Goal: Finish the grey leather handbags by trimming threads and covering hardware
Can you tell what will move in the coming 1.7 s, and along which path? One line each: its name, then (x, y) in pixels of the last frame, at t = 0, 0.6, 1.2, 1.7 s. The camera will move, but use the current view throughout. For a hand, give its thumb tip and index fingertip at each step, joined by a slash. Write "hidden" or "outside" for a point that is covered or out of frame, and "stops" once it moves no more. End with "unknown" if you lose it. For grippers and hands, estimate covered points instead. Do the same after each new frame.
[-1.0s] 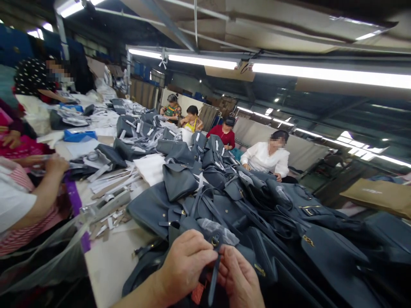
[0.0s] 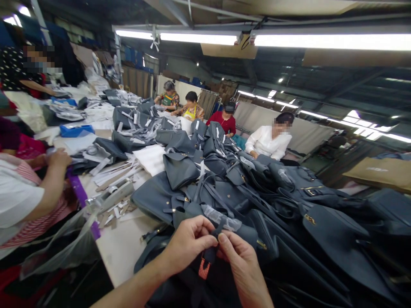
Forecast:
left hand: (217, 240)/(213, 236) (212, 247)/(208, 244) (209, 243)/(208, 244) (216, 245)/(206, 239)
right hand: (217, 235)/(211, 240) (217, 241)/(218, 225) (218, 244)/(222, 238) (220, 248)/(218, 246)

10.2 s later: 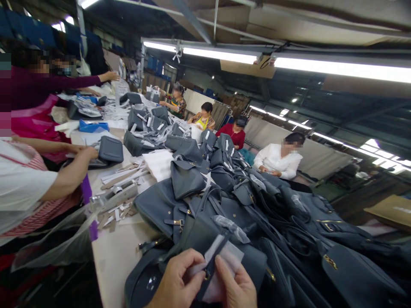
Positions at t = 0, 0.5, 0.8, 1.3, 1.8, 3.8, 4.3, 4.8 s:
grey leather handbag: (220, 261) (221, 263) (221, 265) (224, 269) (226, 270) (224, 266) (221, 265) (223, 262)
white tissue paper: (220, 267) (220, 269) (217, 265) (220, 275) (229, 271) (247, 271) (234, 269) (220, 273)
left hand: (205, 276)/(204, 276) (201, 272)/(211, 270) outside (231, 256)/(227, 256) (241, 239)/(227, 249) (242, 247)/(235, 250) (234, 241)/(229, 235) (231, 250)/(220, 250)
right hand: (217, 257)/(217, 253) (220, 251)/(215, 249) (217, 247)/(215, 245) (224, 252)/(220, 242) (239, 283)/(225, 272) unknown

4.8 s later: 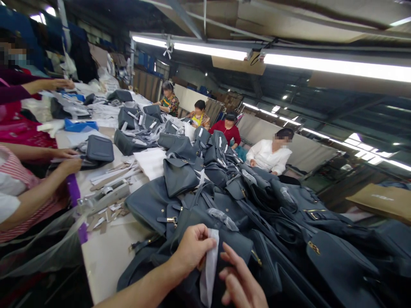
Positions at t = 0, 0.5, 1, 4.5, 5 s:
white tissue paper: (209, 265) (207, 258) (209, 250) hidden (213, 236)
left hand: (219, 242)/(209, 244) (211, 234)/(210, 233) (213, 237)/(217, 242) unknown

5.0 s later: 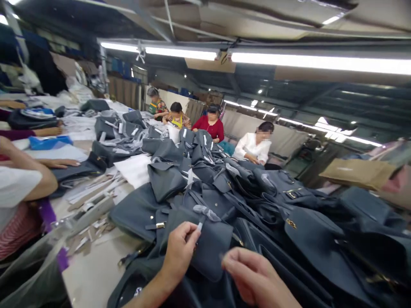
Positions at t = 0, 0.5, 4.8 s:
grey leather handbag: (196, 257) (189, 249) hidden
left hand: (200, 230)/(201, 236) (195, 234)/(200, 231) (136, 251)/(154, 264)

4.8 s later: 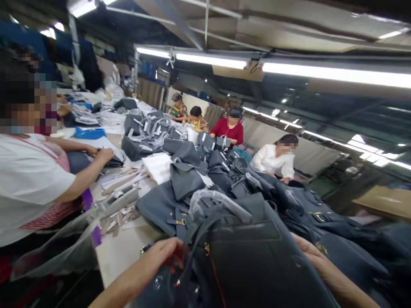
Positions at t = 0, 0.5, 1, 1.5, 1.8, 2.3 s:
grey leather handbag: (247, 261) (220, 262) (203, 263) (220, 271) (224, 270) (228, 272)

